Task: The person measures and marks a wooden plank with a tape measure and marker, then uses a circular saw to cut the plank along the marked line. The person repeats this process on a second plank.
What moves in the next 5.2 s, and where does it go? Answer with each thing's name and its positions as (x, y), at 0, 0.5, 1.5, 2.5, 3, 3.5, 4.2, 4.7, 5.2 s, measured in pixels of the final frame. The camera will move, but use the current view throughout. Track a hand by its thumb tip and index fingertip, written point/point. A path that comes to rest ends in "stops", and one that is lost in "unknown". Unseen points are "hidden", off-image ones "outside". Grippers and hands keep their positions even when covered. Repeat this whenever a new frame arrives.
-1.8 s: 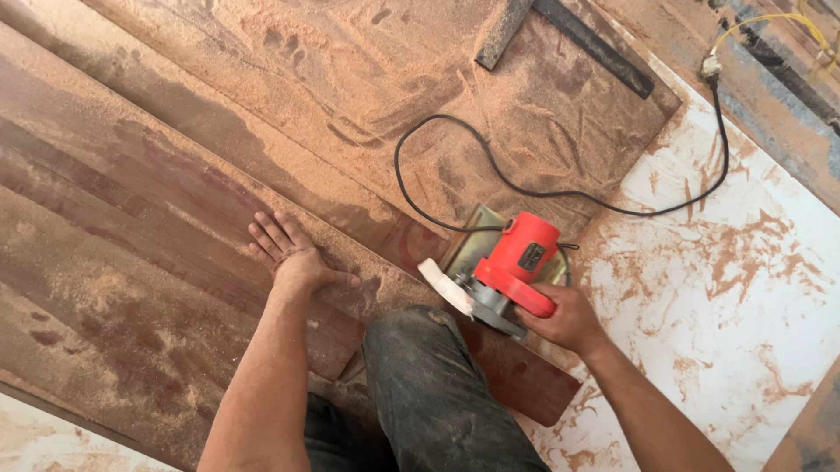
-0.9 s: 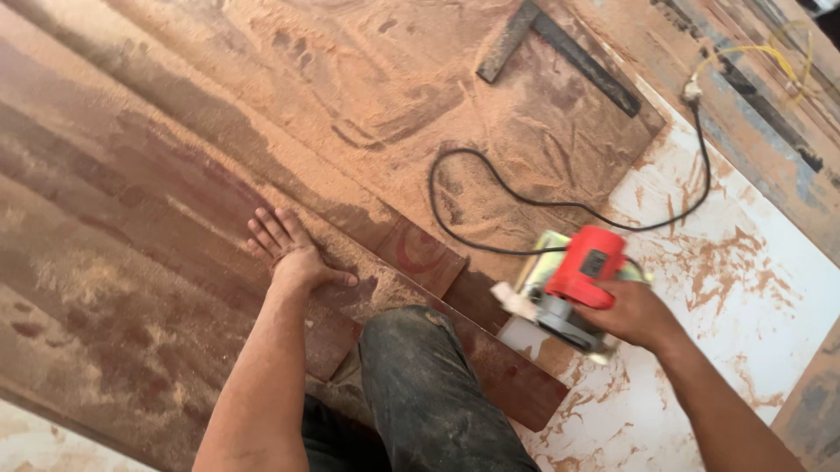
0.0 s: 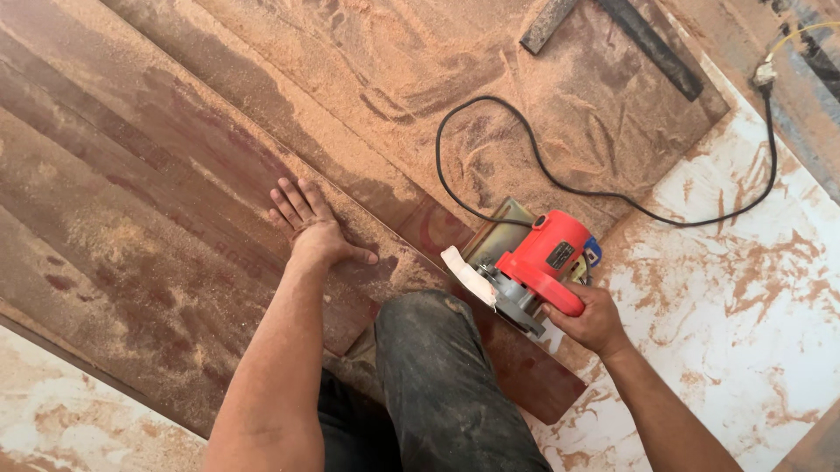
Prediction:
red circular saw: (528, 269) (521, 265) (501, 242) (452, 204) (426, 185) (397, 159) (342, 114) (310, 89) (346, 99)
left hand: (375, 262)/(294, 185) (372, 264)/(293, 186) (373, 263)/(291, 185) (372, 264)/(289, 186) (371, 266)/(286, 188) (372, 267)/(287, 191) (368, 265)/(282, 188) (368, 265)/(286, 189) (284, 190)/(172, 111)
right hand: (546, 311)/(548, 298) (540, 306)/(542, 296) (517, 284)/(524, 277) (460, 243)/(468, 236) (431, 221)/(441, 214) (398, 191)/(411, 194) (335, 143)/(352, 143) (299, 111)/(320, 113) (358, 139)/(374, 138)

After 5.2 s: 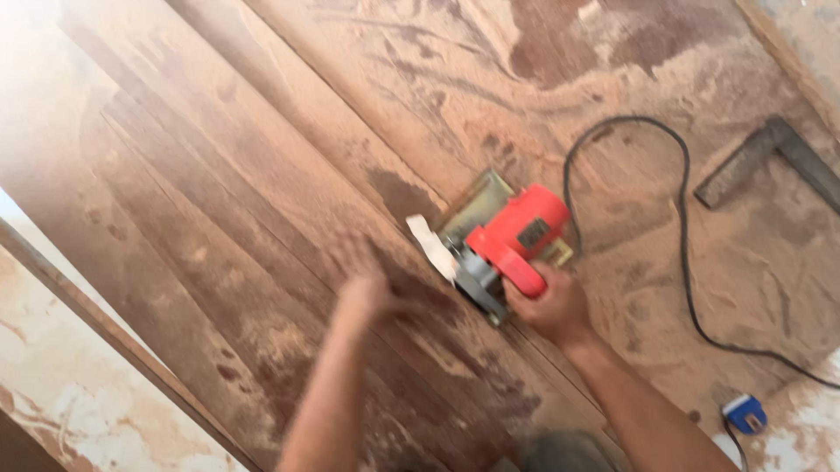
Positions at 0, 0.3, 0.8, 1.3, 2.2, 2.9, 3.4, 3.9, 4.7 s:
red circular saw: (500, 244) (499, 241) (468, 216) (428, 170) (355, 87) (288, 17) outside outside outside
left hand: (426, 311)/(350, 233) (320, 207)/(232, 117) (317, 199)/(227, 116) (310, 190)/(223, 108) (307, 186)/(223, 109) (298, 190)/(224, 112) (297, 187)/(227, 112) stops
right hand: (506, 283)/(520, 281) (513, 291)/(521, 288) (478, 267)/(487, 263) (435, 216)/(447, 216) (359, 127)/(376, 133) (289, 51)/(309, 56) outside/(259, 2) outside outside

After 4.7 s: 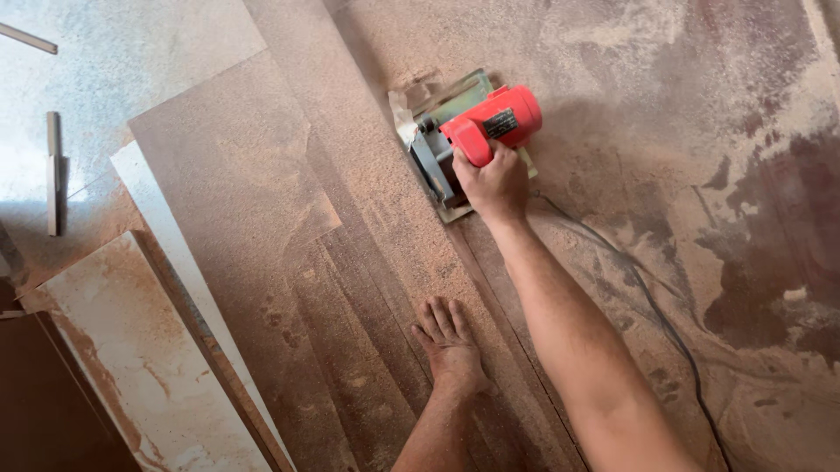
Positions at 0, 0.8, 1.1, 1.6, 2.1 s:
red circular saw: (467, 140) (445, 86) (433, 69) (470, 108) (705, 201)
left hand: (493, 395)/(447, 303) (494, 390)/(449, 302) (496, 392)/(449, 306) (501, 401)/(440, 315) (505, 419)/(447, 321)
right hand: (457, 146)/(468, 152) (427, 82)/(440, 90) (415, 63)/(427, 70) (469, 121)/(488, 105) (765, 254)/(731, 225)

